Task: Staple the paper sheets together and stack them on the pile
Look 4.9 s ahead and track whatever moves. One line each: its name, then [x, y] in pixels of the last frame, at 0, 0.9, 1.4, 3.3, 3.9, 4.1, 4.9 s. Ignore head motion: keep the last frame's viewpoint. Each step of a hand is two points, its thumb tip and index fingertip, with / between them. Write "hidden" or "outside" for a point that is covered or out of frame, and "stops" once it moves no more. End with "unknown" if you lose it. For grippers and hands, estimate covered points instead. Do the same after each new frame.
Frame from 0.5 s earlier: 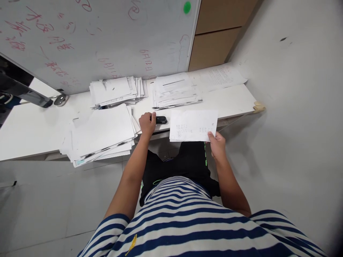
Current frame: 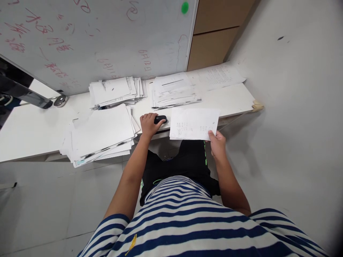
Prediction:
black stapler: [158, 120] [159, 120] [160, 120] [160, 118] [158, 118] [154, 116] [149, 120]
white paper set with faint writing: [194, 124] [122, 92] [109, 91] stops
white paper set with dark handwriting: [173, 88] [173, 88] [173, 88] [170, 80] [168, 80] [163, 77] [172, 109]
left hand: [163, 119]/[158, 116] [165, 121]/[158, 117] [165, 121]/[158, 118] [165, 120]/[158, 117] [163, 118]/[156, 115] [161, 117]/[151, 110] [157, 112]/[151, 122]
right hand: [209, 130]/[206, 130] [140, 92]/[141, 95] [134, 97]/[135, 94] [167, 86]/[171, 89] [169, 85]/[173, 89] [168, 89]/[173, 92] [189, 115]/[184, 110]

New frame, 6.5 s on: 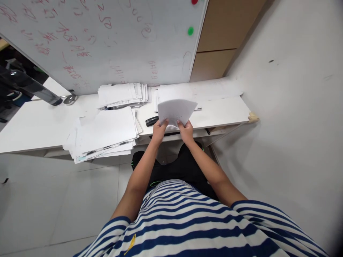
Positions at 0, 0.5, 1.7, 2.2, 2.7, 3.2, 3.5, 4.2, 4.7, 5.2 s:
black stapler: [153, 121] [153, 121] [159, 122] [161, 120] [157, 124] [158, 123] [157, 124] [161, 119] [161, 122] [163, 123]
white paper set with dark handwriting: [176, 112] [170, 113] [181, 134] [177, 132] [176, 133] [177, 132] [177, 133] [177, 131] [191, 121] [135, 99]
left hand: [169, 119]/[169, 117] [169, 121]/[169, 121] [161, 123]/[158, 119] [166, 109]/[164, 110] [172, 112]/[169, 103] [172, 113]/[168, 104] [172, 113]/[168, 105] [156, 106]/[157, 102] [160, 118]/[158, 121] [160, 119]/[159, 121]
right hand: [179, 119]/[179, 116] [185, 128]/[185, 125] [195, 137]/[193, 136] [191, 131]/[188, 131] [191, 134]/[187, 133] [191, 138]/[187, 137] [190, 138]/[188, 137] [190, 134]/[188, 138] [210, 123]/[208, 123] [153, 100]/[152, 101]

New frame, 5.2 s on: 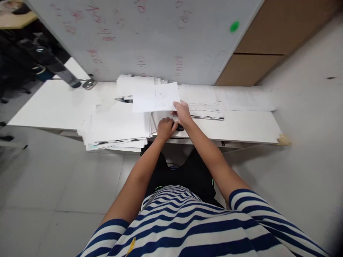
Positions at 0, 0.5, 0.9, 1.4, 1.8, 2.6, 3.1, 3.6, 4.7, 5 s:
black stapler: [178, 128] [176, 127] [178, 126] [179, 127] [179, 127] [178, 126] [176, 128] [184, 138] stops
white paper set with dark handwriting: [156, 98] [140, 85] stops
plain white paper set: [197, 96] [197, 96] [197, 96] [197, 95] [197, 92] [197, 91] [200, 112] [200, 138] [201, 120] [193, 120]
left hand: [177, 123]/[174, 124] [178, 123]/[173, 125] [177, 122]/[173, 125] [177, 122]/[173, 125] [177, 122]/[173, 125] [177, 122]/[173, 125] [171, 117]/[170, 115] [191, 136]/[189, 135] [194, 124]/[192, 123] [192, 124]/[189, 122]
right hand: [174, 102]/[173, 103] [174, 96]/[175, 96] [191, 103]/[197, 99] [199, 103]/[196, 102] [199, 102]/[198, 102] [195, 97]/[194, 96] [225, 115]/[210, 113] [216, 135]/[208, 135] [205, 126]/[202, 123] [205, 130]/[205, 126]

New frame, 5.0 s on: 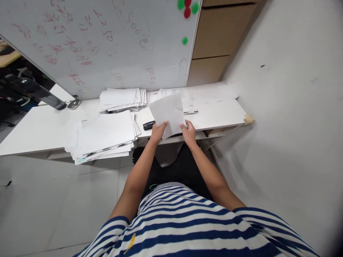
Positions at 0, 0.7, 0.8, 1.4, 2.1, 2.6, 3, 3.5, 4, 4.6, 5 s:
plain white paper set: [169, 115] [175, 111] [178, 114] [169, 117] [183, 131] [177, 131] [179, 132] [173, 131] [174, 131] [183, 129] [189, 126]
left hand: [167, 118]/[166, 118] [164, 115]/[169, 116] [167, 117]/[171, 117] [158, 124]/[157, 122] [156, 123]/[153, 119] [157, 126]/[155, 122] [157, 126]/[156, 122] [160, 110]/[157, 118] [162, 115]/[160, 121] [154, 122]/[153, 124] [153, 121]/[153, 124]
right hand: [181, 121]/[182, 119] [190, 127]/[184, 127] [184, 127]/[182, 127] [184, 121]/[183, 120] [194, 135]/[194, 134] [188, 136]/[188, 135] [189, 136]/[189, 135] [185, 134]/[184, 132] [185, 134]/[185, 133] [199, 129]/[197, 130] [205, 130]/[204, 132]

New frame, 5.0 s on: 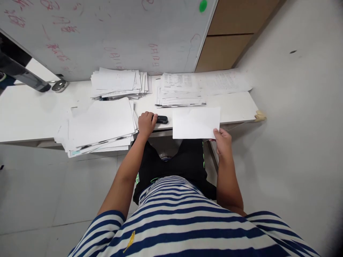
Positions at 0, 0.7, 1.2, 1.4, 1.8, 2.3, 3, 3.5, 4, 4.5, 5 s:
black stapler: [159, 119] [159, 121] [159, 120] [159, 120] [159, 119] [159, 120] [158, 120] [158, 119] [158, 119] [158, 119] [152, 115]
plain white paper set: [196, 123] [121, 77] [116, 80] stops
white paper set with printed tables: [181, 82] [181, 82] [181, 82] [181, 82] [171, 78] [171, 79] [172, 81] [172, 77] [173, 81] [174, 81] [175, 72]
left hand: [155, 115]/[154, 117] [155, 116]/[154, 119] [154, 115]/[153, 118] [154, 116]/[154, 119] [154, 116]/[153, 119] [155, 116]/[153, 119] [154, 116]/[153, 118] [153, 115]/[152, 118] [154, 116]/[153, 119] [154, 115]/[153, 119] [148, 112]/[147, 109]
right hand: [214, 128]/[211, 129] [134, 78]/[136, 81] [170, 91]/[175, 83] [170, 91]/[175, 86] [174, 88]/[177, 82] [173, 87]/[177, 85] [177, 89]/[179, 78] [184, 85]/[183, 78] [170, 88]/[175, 85] [174, 87]/[175, 87] [178, 81]/[177, 87]

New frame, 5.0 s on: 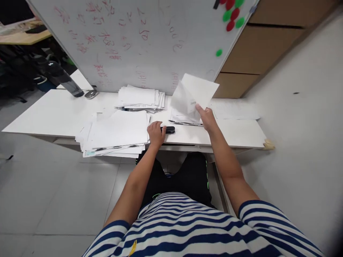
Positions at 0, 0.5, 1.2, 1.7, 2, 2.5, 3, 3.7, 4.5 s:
white paper set with printed tables: [193, 97] [187, 131] [213, 126] [193, 123] [197, 127] [199, 144] [190, 145] [186, 143] [186, 142]
left hand: [164, 126]/[163, 124] [181, 128]/[178, 127] [199, 126]/[196, 128] [190, 128]/[185, 126] [194, 132]/[189, 129] [172, 132]/[169, 128] [174, 135]/[171, 131] [180, 118]/[175, 123] [175, 123]/[174, 124]

